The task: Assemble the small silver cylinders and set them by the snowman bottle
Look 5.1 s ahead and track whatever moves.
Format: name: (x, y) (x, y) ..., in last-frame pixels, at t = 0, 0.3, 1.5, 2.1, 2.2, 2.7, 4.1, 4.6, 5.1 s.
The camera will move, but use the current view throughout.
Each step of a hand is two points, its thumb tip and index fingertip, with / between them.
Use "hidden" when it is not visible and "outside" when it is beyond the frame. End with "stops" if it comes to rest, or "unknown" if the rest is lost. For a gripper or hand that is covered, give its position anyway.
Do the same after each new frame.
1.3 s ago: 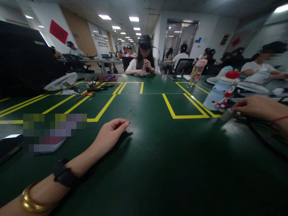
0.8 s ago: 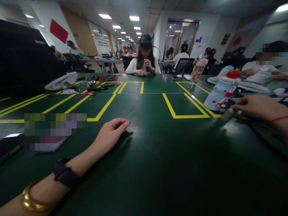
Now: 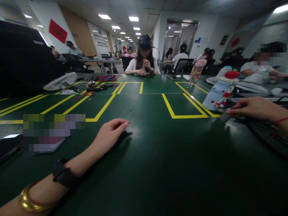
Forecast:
small silver cylinder: (226, 116) (224, 114) (155, 146) (158, 148) (159, 147) (191, 120) hidden (228, 117) (228, 117)
small dark screw: hidden hidden (156, 142) (154, 148) (153, 149) (152, 153) stops
left hand: (130, 122)/(130, 123) (130, 123)/(130, 123) (154, 142)/(158, 140) (149, 141)/(150, 142) (151, 148)/(152, 149) (127, 120)/(129, 119) (125, 121)/(126, 120) stops
right hand: (227, 112)/(233, 112) (221, 116)/(228, 110) (155, 158)/(156, 133) (158, 161)/(156, 144) (160, 159)/(157, 144) (188, 124)/(191, 117) (204, 107)/(201, 108) (232, 110)/(233, 111) (231, 111)/(235, 112)

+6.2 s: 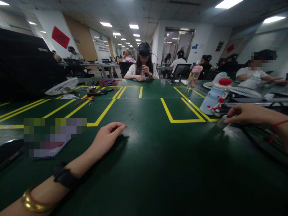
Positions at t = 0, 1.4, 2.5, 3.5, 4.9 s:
small silver cylinder: (223, 122) (158, 151) (216, 121) (217, 120) (216, 118)
left hand: (126, 126)/(127, 127) (150, 151)/(151, 151) (132, 132)/(131, 133) (130, 128)/(130, 130) (130, 129)/(130, 131)
right hand: (225, 120)/(229, 118) (160, 162)/(154, 145) (202, 117)/(211, 109) (220, 113)/(219, 111) (216, 117)/(219, 115)

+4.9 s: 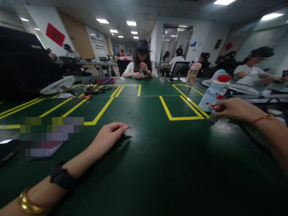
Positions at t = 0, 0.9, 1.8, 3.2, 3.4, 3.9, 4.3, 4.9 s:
small silver cylinder: (214, 115) (155, 147) (157, 148) (213, 117) stops
left hand: (129, 126)/(129, 128) (137, 132)/(139, 132) (149, 150)/(150, 150) (128, 126)/(127, 129) stops
right hand: (215, 114)/(217, 112) (159, 150)/(153, 138) (158, 159)/(155, 142) (174, 129)/(171, 129) (207, 108)/(205, 107) (217, 110)/(217, 109) stops

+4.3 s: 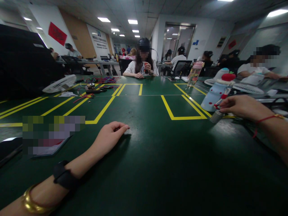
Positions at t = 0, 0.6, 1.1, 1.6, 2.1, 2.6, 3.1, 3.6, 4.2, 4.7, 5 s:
small silver cylinder: (216, 117) (216, 117) (212, 116) (153, 152) (154, 151) (160, 151) (159, 149) (155, 150) (158, 148) (189, 116) (203, 117)
small dark screw: hidden hidden hidden hidden (153, 145) (154, 145) (154, 145) (155, 146) (152, 150) (150, 154) (150, 154)
left hand: (130, 126)/(129, 129) (129, 126)/(129, 129) (130, 126)/(129, 129) (130, 126)/(129, 129) (149, 147)/(155, 143) (148, 141)/(156, 143) (149, 140)/(156, 142) (151, 142)/(158, 141) (149, 145)/(150, 144) (140, 134)/(141, 132) (132, 125)/(132, 129)
right hand: (220, 111)/(220, 108) (221, 111)/(219, 107) (212, 113)/(215, 110) (161, 155)/(150, 144) (159, 164)/(152, 149) (163, 141)/(156, 142) (163, 140)/(157, 142) (158, 162)/(154, 141) (160, 159)/(155, 141) (185, 122)/(189, 114) unknown

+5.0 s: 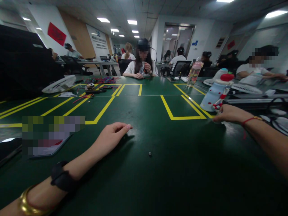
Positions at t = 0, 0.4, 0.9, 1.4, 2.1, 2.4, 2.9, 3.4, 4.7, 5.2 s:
small silver cylinder: (202, 117) (218, 118) (218, 118) (218, 118) (218, 118) (219, 118) (157, 142) (152, 152) (157, 149) (187, 119)
small dark screw: (150, 154) (150, 154) hidden hidden hidden hidden hidden (154, 140) hidden (150, 153)
left hand: (132, 125)/(132, 129) (132, 126)/(132, 130) (132, 126)/(132, 131) (132, 127)/(132, 131) (131, 126)/(131, 131) (128, 124)/(129, 129) (130, 126)/(131, 131) (140, 138)/(145, 131) (148, 142)/(149, 142) (139, 134)/(139, 133)

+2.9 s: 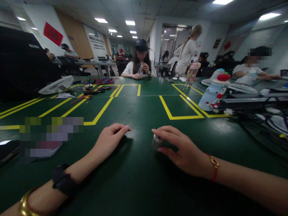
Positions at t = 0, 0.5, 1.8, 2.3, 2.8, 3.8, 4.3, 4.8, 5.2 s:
small silver cylinder: (157, 142) (152, 151) (157, 148) (186, 119) (199, 118) (219, 118) stops
small dark screw: hidden (153, 140) hidden (150, 152) (150, 152) hidden hidden hidden hidden
left hand: (130, 126)/(130, 131) (140, 138)/(145, 131) (148, 142)/(149, 141) (138, 134)/(139, 133) (130, 128)/(132, 131) stops
right hand: (165, 147)/(154, 130) (154, 158)/(151, 141) (158, 158)/(154, 143) (184, 124)/(185, 117) unknown

